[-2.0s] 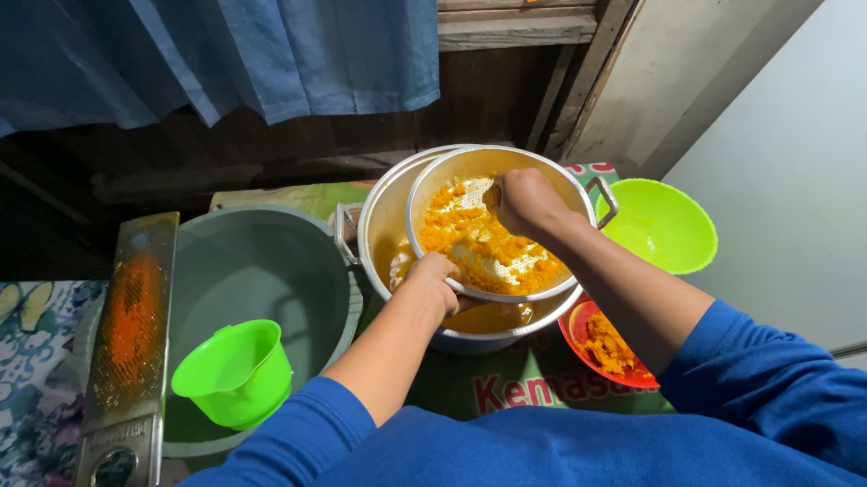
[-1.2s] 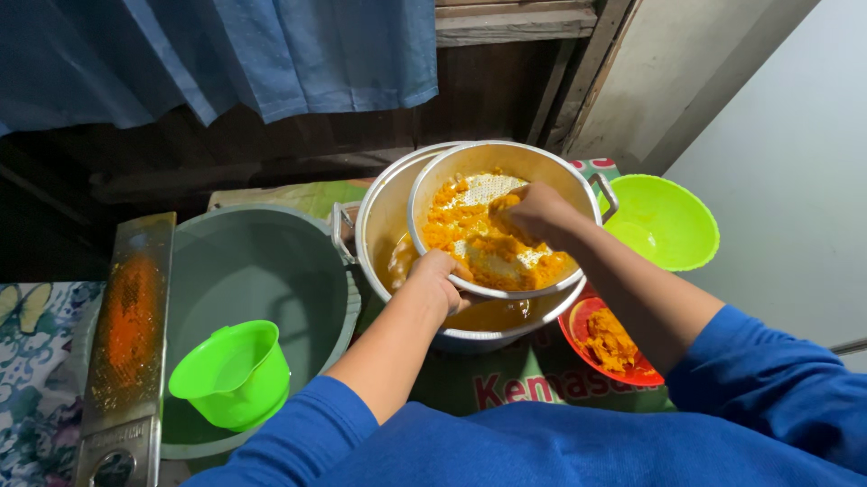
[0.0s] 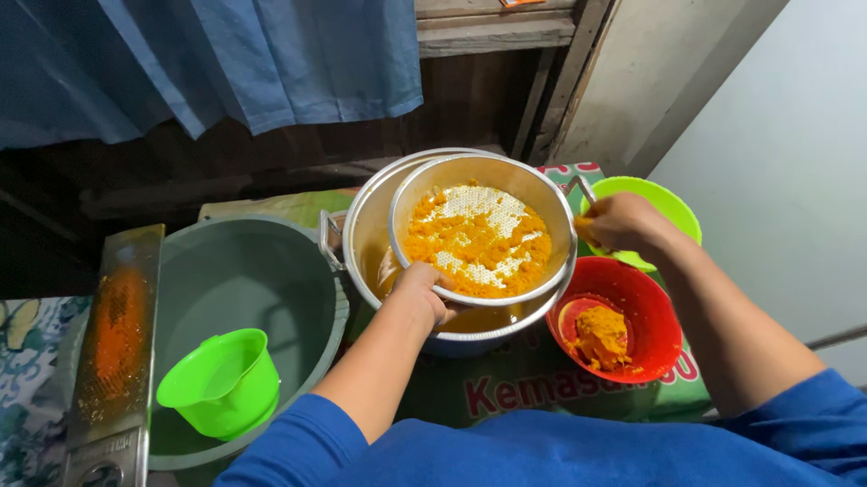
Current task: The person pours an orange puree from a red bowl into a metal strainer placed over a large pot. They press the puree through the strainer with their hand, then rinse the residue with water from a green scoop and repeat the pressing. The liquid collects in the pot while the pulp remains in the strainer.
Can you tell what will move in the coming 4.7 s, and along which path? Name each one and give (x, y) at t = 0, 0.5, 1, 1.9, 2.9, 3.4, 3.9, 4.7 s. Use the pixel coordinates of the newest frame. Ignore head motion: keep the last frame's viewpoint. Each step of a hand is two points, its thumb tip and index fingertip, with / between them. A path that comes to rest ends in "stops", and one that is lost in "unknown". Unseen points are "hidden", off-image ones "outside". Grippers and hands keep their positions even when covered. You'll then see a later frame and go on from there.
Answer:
left hand: (447, 282)/(443, 260) (443, 275)/(440, 261) (450, 275)/(453, 267) (449, 268)/(452, 259) (438, 238)/(449, 246) (437, 239)/(447, 245) (439, 245)/(449, 247) (442, 270)/(441, 260)
right hand: (580, 230)/(590, 238) (482, 263)/(466, 251) (447, 202)/(459, 189) (502, 256)/(500, 238) (470, 204)/(457, 207) (458, 220)/(471, 224) (470, 225)/(473, 230) (621, 283)/(618, 282)

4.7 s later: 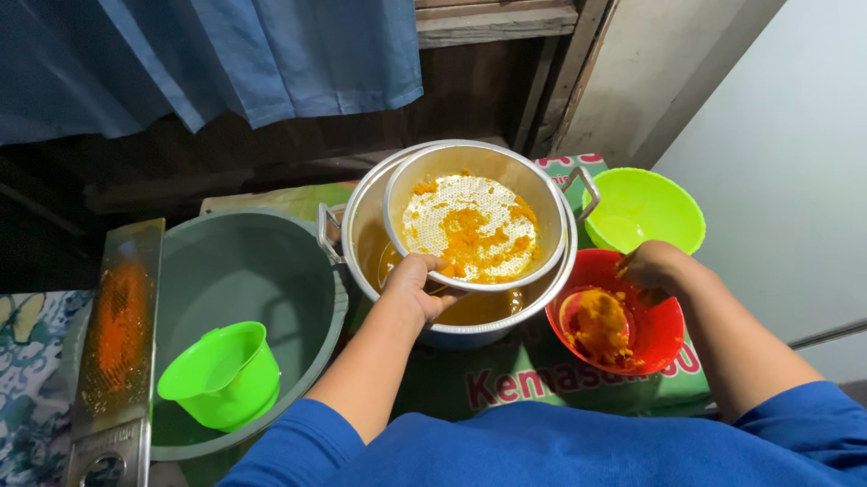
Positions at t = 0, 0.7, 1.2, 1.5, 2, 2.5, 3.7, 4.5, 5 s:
round metal strainer: (474, 216) (491, 208) (494, 206) (503, 207) (490, 201) (487, 211) (497, 208) (470, 215) (471, 215)
left hand: (442, 263)/(442, 253) (444, 248)/(452, 247) (439, 233)/(451, 239) (445, 237)/(457, 243) (432, 232)/(447, 241) (443, 232)/(448, 236) (450, 227)/(457, 234) (439, 248)/(442, 245) (438, 250)/(441, 249)
right hand: (623, 278)/(620, 277) (495, 212)/(485, 196) (471, 182)/(473, 171) (434, 185)/(433, 176) (480, 271)/(460, 252) (529, 230)/(523, 221) (491, 216)/(483, 215) (604, 312)/(601, 285) (618, 294)/(623, 282)

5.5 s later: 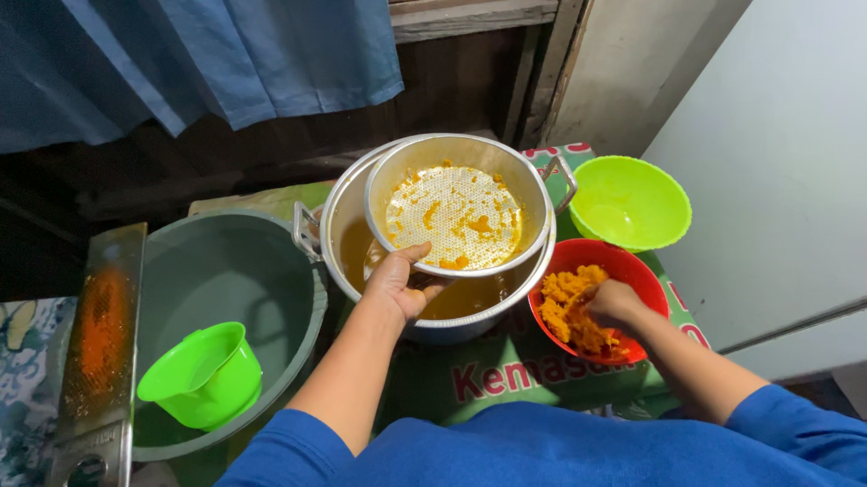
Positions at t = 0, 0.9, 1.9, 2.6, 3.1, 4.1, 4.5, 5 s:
round metal strainer: (458, 206) (435, 192) (424, 194) (428, 191) (428, 194) (425, 193) (424, 190) (439, 191)
green plastic scoop: (203, 375) (203, 375) (203, 375) (232, 306) (232, 314) (243, 310) (245, 300) (223, 261)
left hand: (426, 243)/(428, 238) (410, 236)/(415, 233) (230, 324)/(251, 294) (216, 290)/(219, 279) (238, 286)/(246, 283) (227, 311)/(230, 297) (230, 299)/(231, 285) (222, 250)/(229, 237)
right hand: (593, 309)/(584, 300) (525, 197)/(516, 252) (489, 227)/(486, 258) (494, 225)/(489, 257) (492, 224)/(487, 258) (492, 227)/(488, 260) (496, 220)/(492, 250) (513, 218)/(513, 251)

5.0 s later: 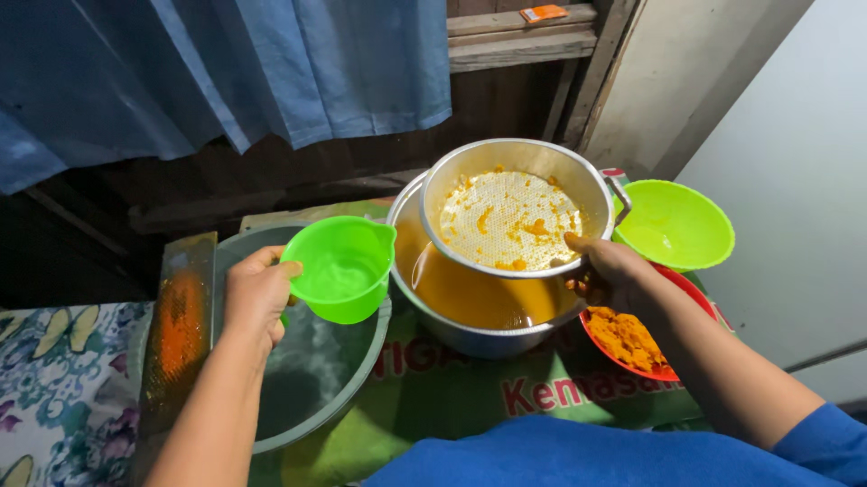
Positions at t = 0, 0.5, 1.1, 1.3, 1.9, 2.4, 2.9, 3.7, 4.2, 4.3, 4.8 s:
round metal strainer: (516, 208) (562, 188) (643, 157) (687, 148) (672, 213) (678, 212) stops
green plastic scoop: (340, 268) (375, 266) (480, 248) (525, 246) (623, 264) (652, 297) (647, 322) (641, 334) (632, 313) (632, 293) (655, 266)
left hand: (301, 263)/(305, 251) (330, 259)/(336, 249) (437, 234)/(440, 224) (476, 234)/(478, 224) (571, 246)/(577, 237) (603, 278)/(608, 270) (615, 299)/(607, 295) (653, 301)/(617, 293) (681, 319)/(662, 301) (686, 315)/(678, 303) (678, 325)/(690, 300)
right hand: (570, 238)/(571, 270) (613, 223)/(605, 251) (689, 195)/(677, 234) (722, 194)/(703, 222) (690, 245)/(664, 259) (677, 255)/(647, 282) (629, 294)/(610, 295) (608, 317)/(595, 315) (613, 317)/(608, 314) (618, 318)/(615, 314) (637, 286)/(618, 280)

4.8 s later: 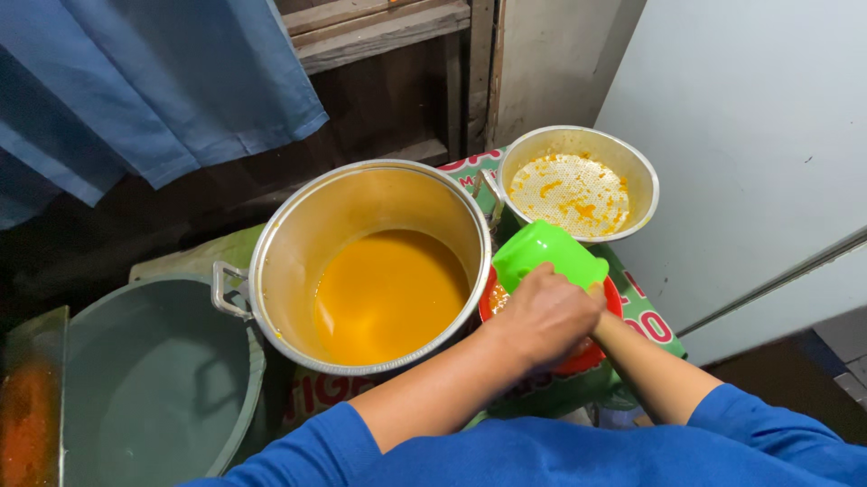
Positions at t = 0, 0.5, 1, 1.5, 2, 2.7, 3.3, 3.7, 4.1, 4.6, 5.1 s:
green plastic scoop: (549, 262) (443, 225) (242, 291) (153, 380) (178, 386) (205, 392) (201, 323) (319, 282) (451, 263) (507, 260) (509, 248)
left hand: (576, 326)/(587, 296) (412, 219)/(397, 194) (177, 304)/(160, 289) (114, 390)/(87, 381) (210, 389)/(207, 370) (153, 417)/(141, 406) (130, 337)/(123, 322) (254, 275)/(247, 259) (403, 236)/(405, 218) (476, 226)/(475, 214) (487, 217)/(481, 205)
right hand: (558, 267)/(540, 263) (541, 238)/(541, 245) (386, 323)/(362, 312) (371, 335)/(350, 326) (385, 334)/(365, 321) (387, 333)/(363, 317) (399, 294)/(388, 287) (477, 235)/(474, 226) (574, 227)/(566, 232) (568, 258)/(556, 251) (558, 261)/(548, 253)

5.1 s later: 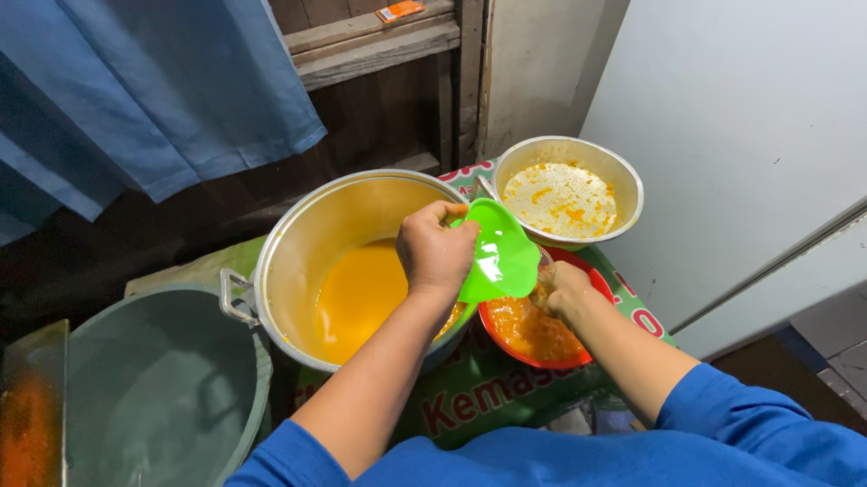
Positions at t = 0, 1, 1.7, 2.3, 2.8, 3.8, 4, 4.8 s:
green plastic scoop: (493, 252) (502, 244) (506, 243) (406, 236) (182, 315) (203, 434) (214, 433) (195, 425)
left hand: (472, 223)/(466, 212) (492, 223)/(490, 209) (486, 220)/(482, 206) (357, 232)/(350, 221) (115, 354)/(102, 347) (199, 427)/(185, 419) (181, 428)/(158, 428) (237, 408)/(217, 413)
right hand: (542, 269)/(532, 262) (531, 263)/(519, 251) (543, 274)/(533, 267) (496, 238)/(480, 226) (387, 282)/(369, 273) (314, 311)/(289, 303) (307, 315)/(278, 307) (315, 314)/(288, 304)

